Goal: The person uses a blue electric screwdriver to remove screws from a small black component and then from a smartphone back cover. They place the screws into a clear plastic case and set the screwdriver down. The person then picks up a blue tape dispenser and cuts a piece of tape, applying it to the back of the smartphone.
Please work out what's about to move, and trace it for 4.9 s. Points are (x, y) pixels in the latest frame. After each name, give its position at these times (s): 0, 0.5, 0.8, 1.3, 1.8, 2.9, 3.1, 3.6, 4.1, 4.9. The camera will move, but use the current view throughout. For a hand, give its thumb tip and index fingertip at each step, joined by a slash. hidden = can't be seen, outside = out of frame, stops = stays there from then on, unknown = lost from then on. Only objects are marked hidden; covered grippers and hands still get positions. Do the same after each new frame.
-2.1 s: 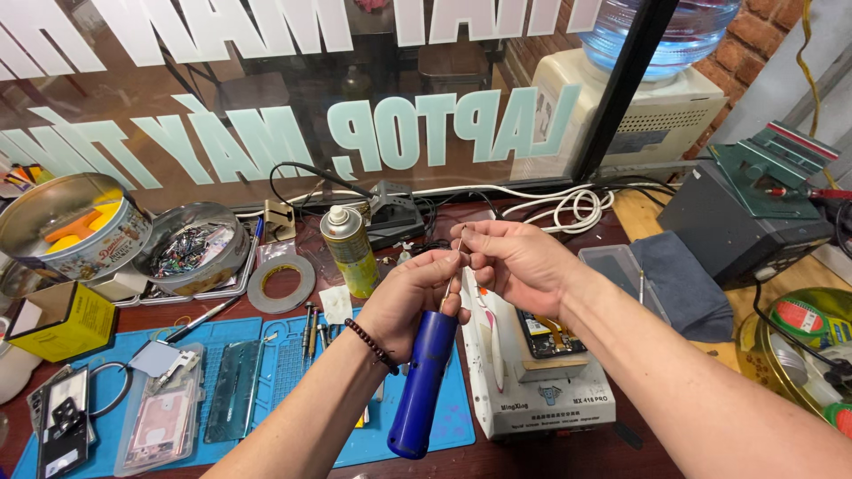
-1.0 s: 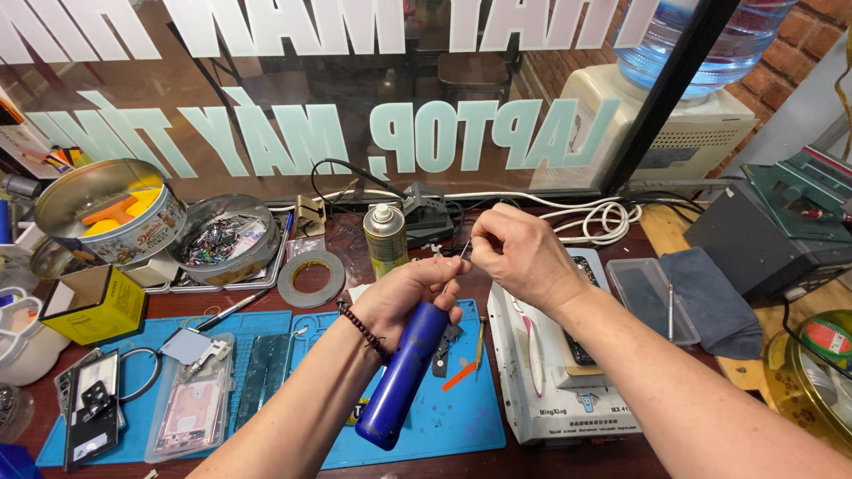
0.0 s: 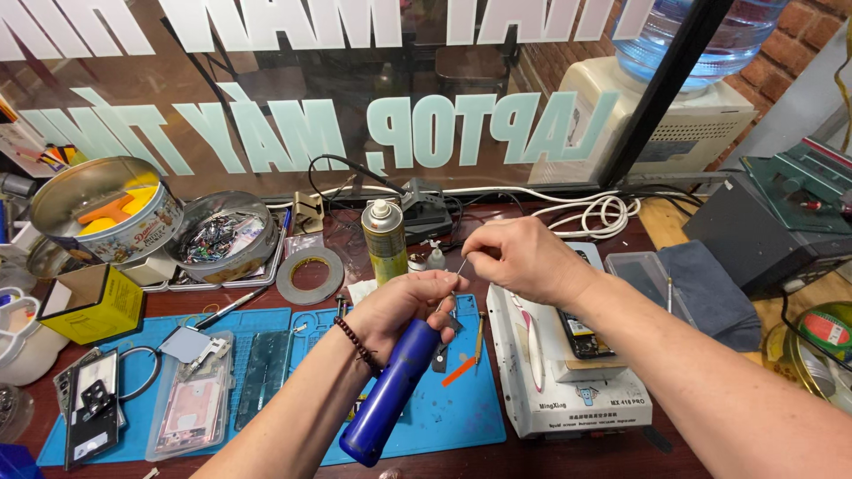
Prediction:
blue electric screwdriver: (393, 387) (367, 392) (382, 388) (371, 398) (389, 366) (442, 343) (445, 341) (446, 346) (485, 324) (545, 322)
teal smartphone back cover: (265, 377) (265, 377) (265, 377) (265, 377) (265, 377) (270, 368) (269, 368) (262, 367) (341, 281) (470, 255)
left hand: (454, 278)/(462, 287) (430, 282)/(441, 289) (427, 277)/(437, 284) (356, 309)/(366, 312) (339, 298)/(348, 302) (283, 373)/(260, 368) (288, 392)/(259, 376) (261, 372)/(247, 372) (323, 279)/(348, 266) (374, 237)/(473, 237)
right hand: (478, 258)/(472, 253) (496, 217)/(494, 222) (480, 243)/(484, 251) (466, 293)/(465, 294) (397, 296)/(401, 300) (405, 338)/(410, 332) (408, 328)/(414, 327) (414, 309)/(414, 330) (438, 285)/(437, 284) (503, 296)/(505, 268)

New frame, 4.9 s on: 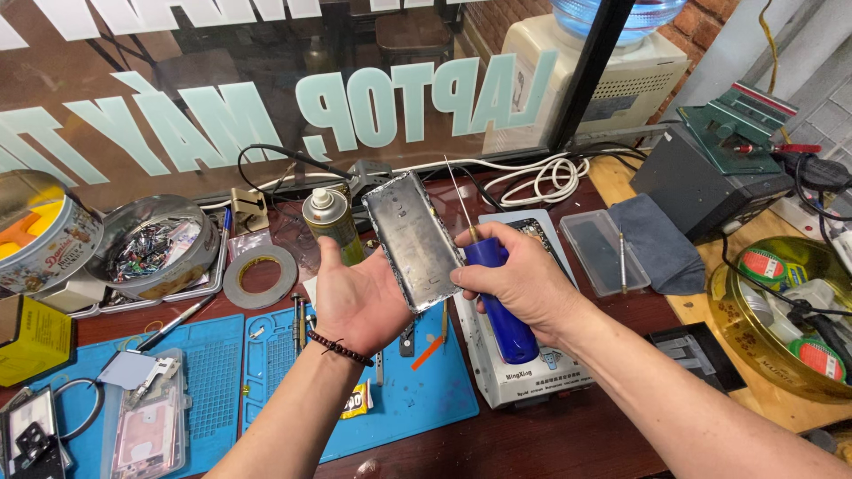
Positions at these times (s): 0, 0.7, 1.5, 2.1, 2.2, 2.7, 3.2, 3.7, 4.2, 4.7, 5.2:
blue electric screwdriver: (499, 298) (506, 304) (509, 315) (498, 360) (496, 360) (492, 354) (489, 355) (482, 363) (494, 349) (497, 355) (552, 306)
teal smartphone back cover: (414, 241) (421, 240) (370, 230) (348, 206) (348, 207) (332, 204) (332, 203) (333, 204) (331, 205) (344, 208) (416, 220)
left hand: (313, 231)/(419, 219) (409, 234)/(437, 235) (302, 197)/(391, 193) (277, 186)/(356, 167) (277, 189)/(355, 171) (259, 190)/(343, 169) (257, 188)/(341, 168) (258, 190)/(342, 170) (256, 191)/(340, 170) (274, 191)/(356, 171) (371, 180)/(433, 188)
right hand: (454, 278)/(456, 248) (461, 283)/(462, 252) (460, 288)/(446, 246) (448, 336)/(416, 286) (444, 335)/(415, 287) (437, 329)/(408, 284) (436, 327)/(405, 285) (426, 336)/(397, 291) (437, 320)/(408, 278) (447, 328)/(415, 285) (503, 275)/(468, 228)

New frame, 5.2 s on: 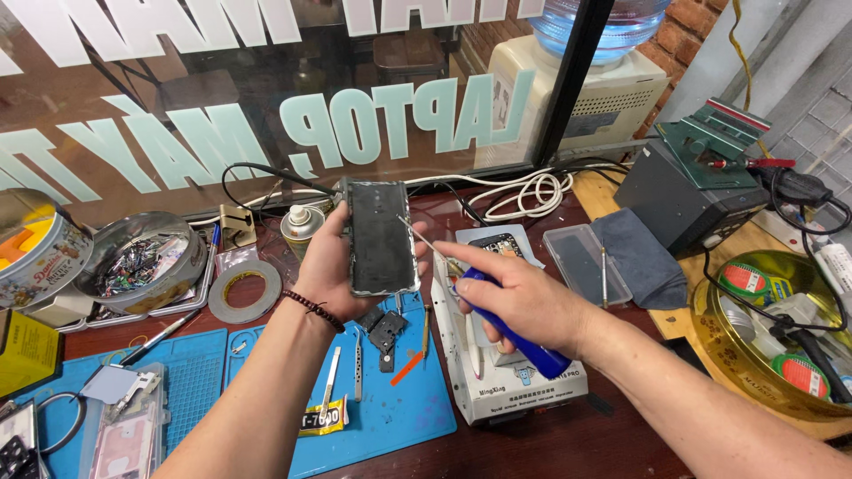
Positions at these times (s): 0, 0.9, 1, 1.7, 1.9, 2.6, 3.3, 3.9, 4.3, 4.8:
blue electric screwdriver: (513, 321) (530, 326) (524, 331) (510, 334) (514, 315) (520, 317) (482, 252) (490, 334) (487, 357) (479, 355)
teal smartphone back cover: (381, 237) (369, 250) (367, 250) (361, 239) (364, 242) (363, 253) (397, 213) (322, 221) (328, 220) (322, 216)
left hand: (343, 197)/(404, 205) (348, 200)/(398, 218) (345, 200)/(396, 219) (343, 191)/(392, 224) (349, 193)/(396, 224) (348, 199)/(399, 230) (304, 234)/(381, 242) (303, 195)/(352, 188) (308, 194)/(356, 189) (304, 188)/(350, 183)
right hand: (462, 291)/(434, 244) (477, 316)/(435, 281) (471, 326)/(426, 289) (457, 323)/(419, 287) (462, 307)/(429, 268) (469, 302)/(435, 263) (460, 223)/(472, 195) (442, 311)/(417, 258) (435, 338)/(401, 284) (425, 338)/(397, 288)

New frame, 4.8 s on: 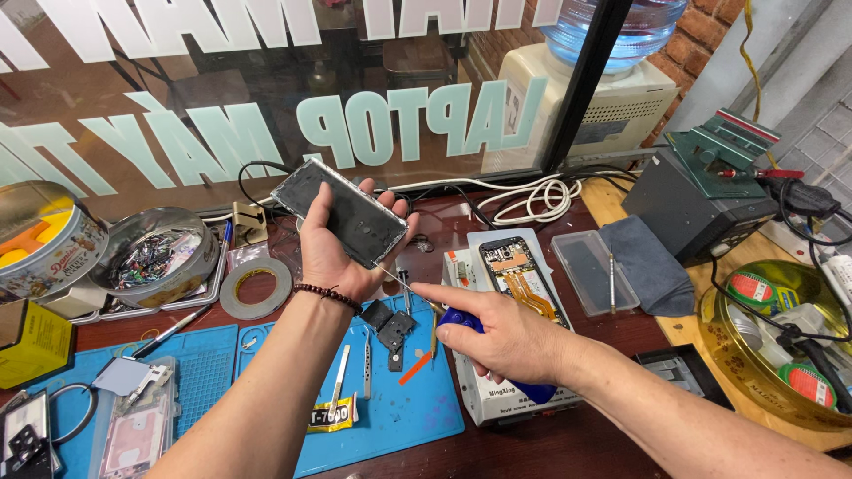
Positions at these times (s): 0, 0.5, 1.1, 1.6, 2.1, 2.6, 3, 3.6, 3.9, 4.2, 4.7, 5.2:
blue electric screwdriver: (494, 354) (496, 355) (499, 349) (499, 349) (497, 351) (497, 353) (498, 354) (493, 357) (484, 358) (462, 366) (496, 343) (522, 333)
left hand: (323, 186)/(368, 183) (328, 186)/(370, 183) (329, 189)/(371, 187) (331, 190)/(373, 189) (330, 188)/(371, 187) (329, 193)/(367, 190) (329, 192)/(367, 190) (327, 195)/(365, 190) (323, 194)/(361, 190) (317, 195)/(355, 190) (335, 191)/(374, 188) (343, 200)/(382, 195)
right hand: (442, 336)/(413, 286) (442, 339)/(413, 289) (449, 330)/(416, 284) (451, 334)/(416, 284) (448, 334)/(415, 286) (447, 338)/(414, 288) (447, 338)/(415, 290) (440, 341)/(411, 293) (431, 341)/(403, 292) (408, 344)/(387, 294) (448, 323)/(422, 277) (475, 315)/(441, 268)

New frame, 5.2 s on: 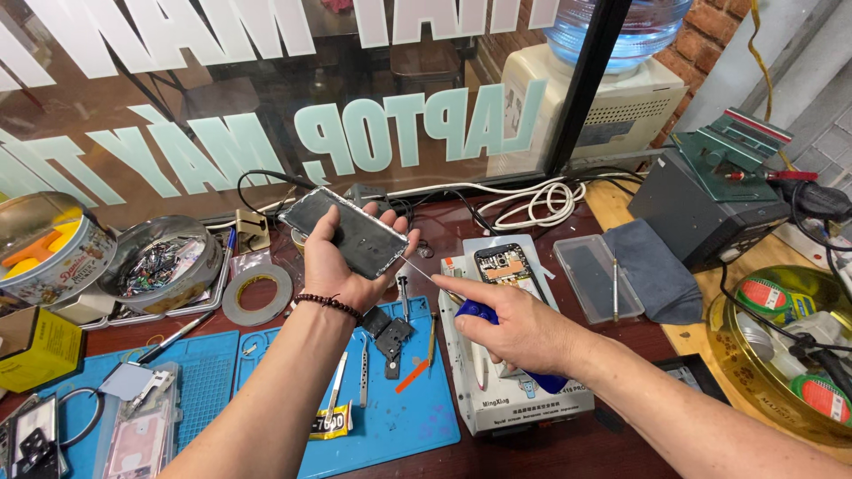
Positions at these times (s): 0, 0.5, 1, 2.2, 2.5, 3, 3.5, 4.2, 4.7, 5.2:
blue electric screwdriver: (510, 345) (516, 355) (523, 315) (468, 316) (469, 315) (474, 302) (470, 289) (450, 285) (441, 293) (427, 310)
teal smartphone back cover: (345, 232) (352, 236) (377, 238) (409, 278) (412, 278) (412, 268) (410, 257) (391, 252) (383, 260) (368, 278)
left hand: (334, 209)/(374, 203) (342, 212)/(380, 206) (405, 243)/(403, 231) (376, 261)/(394, 254) (379, 262)/(398, 253) (380, 256)/(395, 256) (389, 299)/(397, 290) (376, 312)/(385, 285) (366, 320)/(373, 292) (338, 268)/(354, 257)
right hand: (462, 327)/(430, 278) (466, 337)/(432, 288) (496, 258)/(486, 245) (430, 301)/(438, 244) (431, 298)/(436, 246) (440, 279)/(443, 238) (439, 268)/(442, 230) (420, 267)/(422, 226) (408, 275)/(409, 231) (391, 295)/(390, 248)

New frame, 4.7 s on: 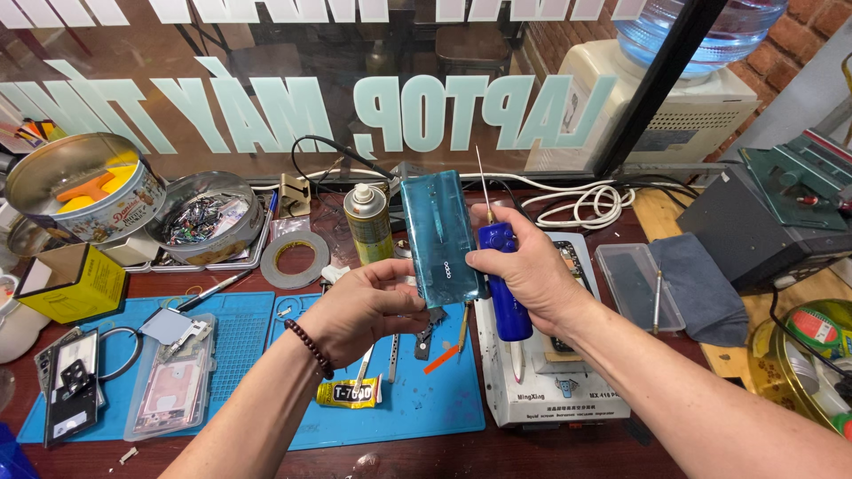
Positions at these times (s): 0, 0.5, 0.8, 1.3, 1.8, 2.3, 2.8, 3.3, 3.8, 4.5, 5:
blue electric screwdriver: (505, 279) (489, 295) (492, 292) (495, 296) (504, 283) (519, 267) (643, 323) (623, 358) stops
teal smartphone back cover: (442, 239) (423, 256) (420, 254) (421, 259) (431, 237) (424, 230) (481, 248) (473, 243) (485, 228) (540, 261) (557, 296)
opened smartphone with orange flex cables: (566, 290) (566, 290) (566, 290) (566, 290) (566, 290) (566, 290) (566, 290) (566, 290) (579, 293) (663, 268) (704, 296)
left hand: (419, 298)/(426, 271) (395, 242)/(410, 234) (391, 237)/(408, 231) (390, 238)/(405, 232) (406, 257)/(427, 251) (402, 253)/(414, 251) (456, 259)/(465, 261) (450, 259)/(460, 259) (468, 247)/(481, 243) (522, 276)/(517, 275) (542, 309)/(526, 300)
right hand: (469, 258)/(470, 213) (450, 275)/(449, 229) (458, 266)/(454, 225) (459, 268)/(458, 230) (470, 257)/(472, 219) (477, 234)/(487, 202) (618, 303)/(631, 291) (600, 302)/(621, 284) (535, 301)/(576, 237) (630, 260)/(679, 232) (673, 291)/(713, 283)

